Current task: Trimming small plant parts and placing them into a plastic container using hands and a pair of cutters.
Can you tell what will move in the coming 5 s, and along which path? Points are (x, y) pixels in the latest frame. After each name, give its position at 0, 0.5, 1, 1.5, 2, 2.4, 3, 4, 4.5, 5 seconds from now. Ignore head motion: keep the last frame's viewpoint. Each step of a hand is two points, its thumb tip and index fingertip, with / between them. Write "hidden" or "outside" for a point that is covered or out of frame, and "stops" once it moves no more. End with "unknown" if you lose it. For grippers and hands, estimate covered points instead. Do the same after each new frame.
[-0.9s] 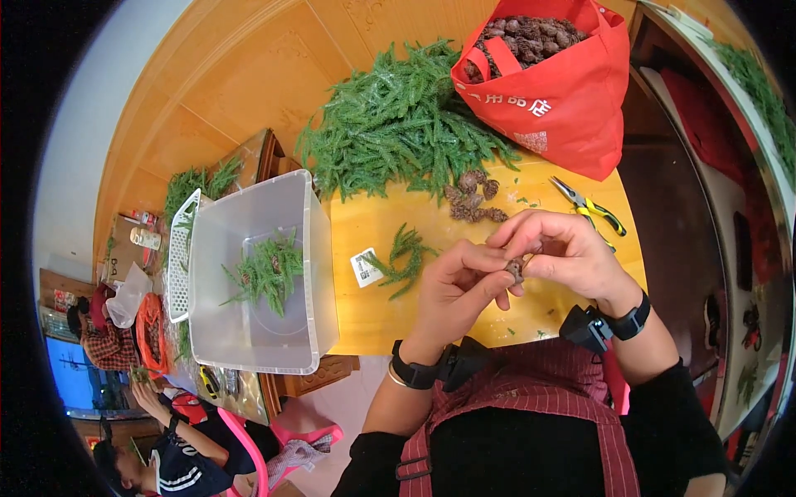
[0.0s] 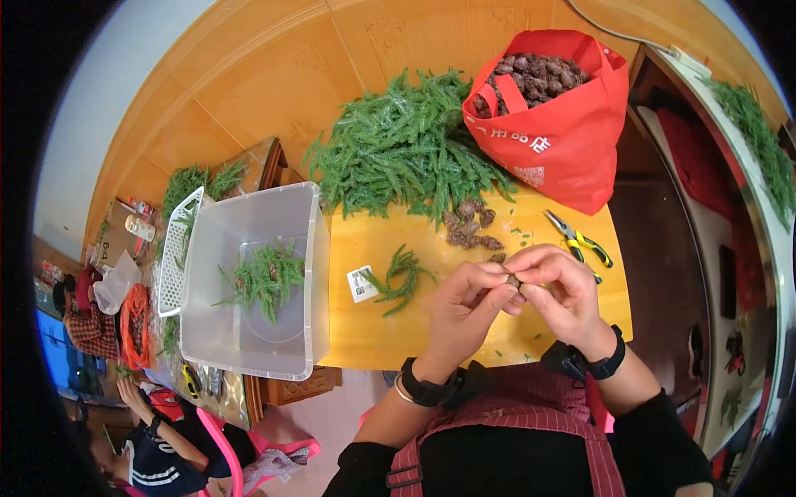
small pine cone with wire: (514, 282) (505, 280) (482, 281) (482, 287) (492, 292) (496, 282) (495, 272) (433, 264) (439, 264) (426, 269)
yellow and black pliers: (573, 239) (574, 240) (594, 241) (572, 283) (566, 286) (569, 283) (569, 282) (611, 257) (611, 257) (597, 260)
left hand: (506, 291)/(502, 282) (500, 287)/(503, 257) (479, 286)/(475, 261) (472, 297)/(472, 267) (484, 303)/(477, 279) (498, 294)/(485, 274) (501, 279)/(497, 253) (435, 269)/(426, 250) (440, 271)/(429, 252) (423, 270)/(419, 248)
right hand: (522, 288)/(527, 281) (595, 267)/(596, 247) (613, 264)/(612, 261) (594, 320)/(591, 300) (585, 311)/(597, 301) (587, 306)/(605, 302) (587, 308)/(607, 301) (715, 292)/(741, 287) (718, 298)/(735, 291) (592, 278)/(594, 257)

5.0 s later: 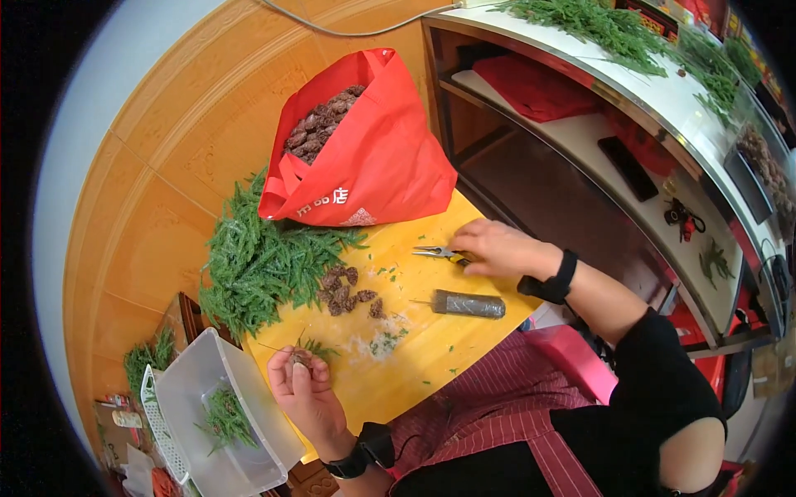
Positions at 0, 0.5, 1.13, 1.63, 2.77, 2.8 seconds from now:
small pine cone with wire: (298, 362) (312, 348) (355, 342) (375, 343) (386, 330) (386, 332)
yellow and black pliers: (456, 255) (453, 253) (435, 260) (420, 278) stops
left hand: (296, 364)/(285, 349) (313, 349)/(303, 336) (361, 350)/(346, 331) (388, 349)/(366, 335) (326, 349)/(307, 352) (326, 350)/(306, 351)
right hand: (469, 269)/(459, 250) (502, 246)/(496, 227) (443, 272)/(434, 256) (384, 333)/(378, 324) (389, 326)/(389, 316) (390, 329)/(389, 318)

